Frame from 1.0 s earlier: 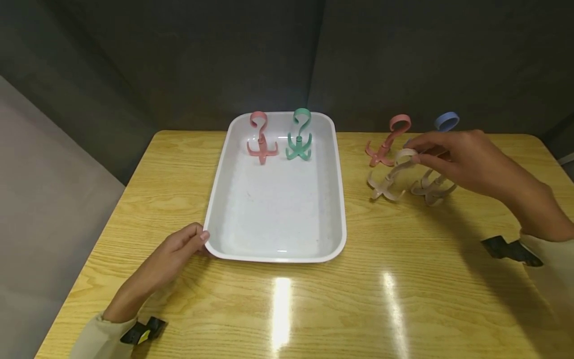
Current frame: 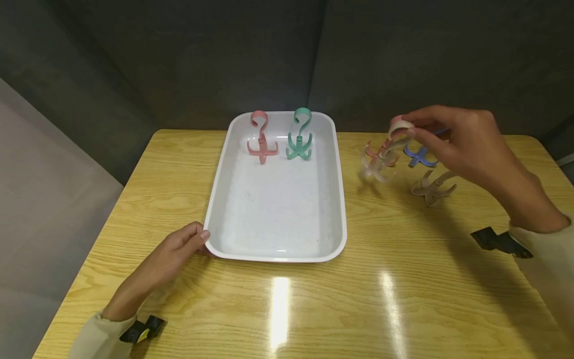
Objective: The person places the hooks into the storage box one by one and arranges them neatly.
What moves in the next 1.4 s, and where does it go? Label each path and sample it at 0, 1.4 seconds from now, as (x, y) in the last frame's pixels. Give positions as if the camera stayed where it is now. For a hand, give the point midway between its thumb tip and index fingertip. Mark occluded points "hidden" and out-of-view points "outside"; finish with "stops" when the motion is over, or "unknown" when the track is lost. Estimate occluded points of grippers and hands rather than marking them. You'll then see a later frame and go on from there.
beige plastic hook: (382, 157) (342, 144)
right hand: (412, 130) (362, 113)

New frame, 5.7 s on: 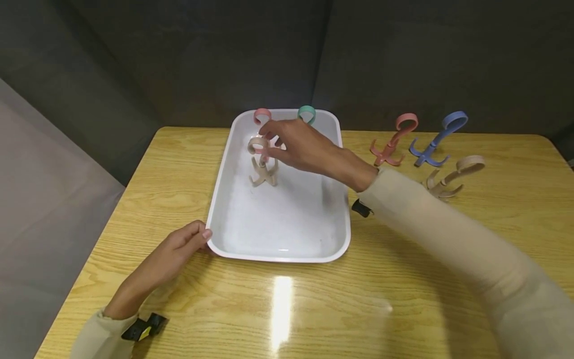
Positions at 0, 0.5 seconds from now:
right hand: (270, 148) (283, 150)

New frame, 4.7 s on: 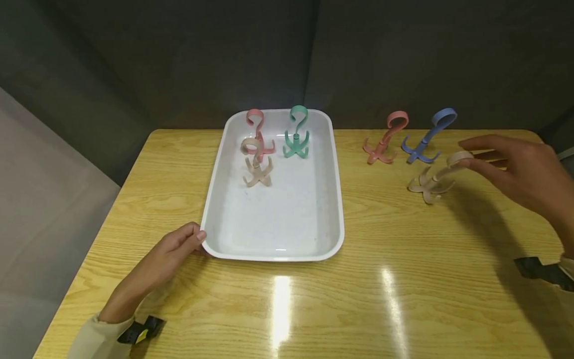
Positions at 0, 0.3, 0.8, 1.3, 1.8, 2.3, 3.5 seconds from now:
beige plastic hook: (438, 177) (438, 178) (437, 176) (434, 171) (429, 167) (414, 158) (360, 139)
right hand: (466, 153) (467, 156) (470, 153) (468, 147) (463, 144) (448, 133) (391, 111)

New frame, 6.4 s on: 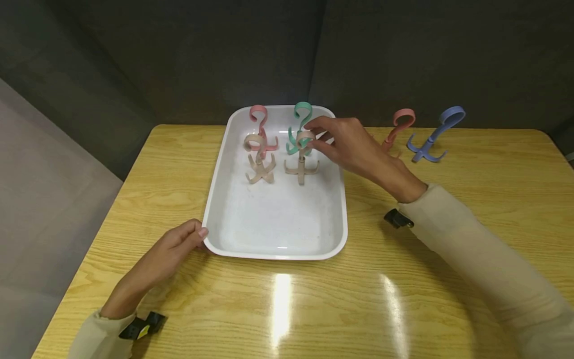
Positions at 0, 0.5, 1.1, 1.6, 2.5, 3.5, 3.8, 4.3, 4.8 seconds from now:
right hand: (315, 140) (320, 143) (343, 140) (367, 135) (410, 119) (412, 116) stops

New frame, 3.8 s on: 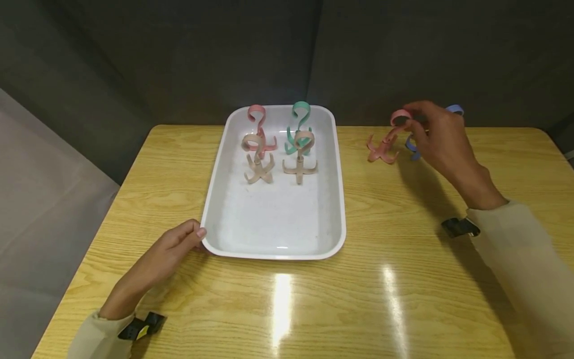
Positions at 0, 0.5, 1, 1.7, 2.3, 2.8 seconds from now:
pink plastic hook: (389, 139) (388, 139) (384, 139) (382, 139) (377, 137) (372, 135)
right hand: (412, 115) (412, 116) (411, 114) (410, 110) (406, 105) (406, 100)

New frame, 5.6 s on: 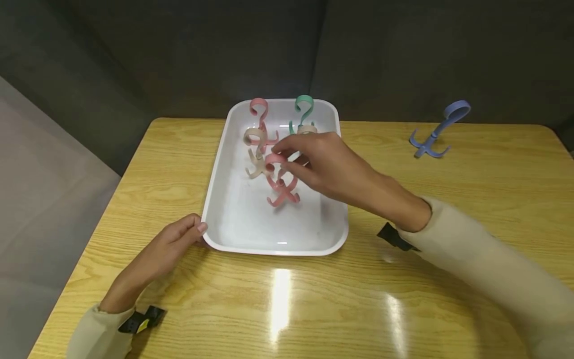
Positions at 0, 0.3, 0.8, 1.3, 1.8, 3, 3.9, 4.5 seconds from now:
pink plastic hook: hidden (272, 188) (264, 191) (257, 193) stops

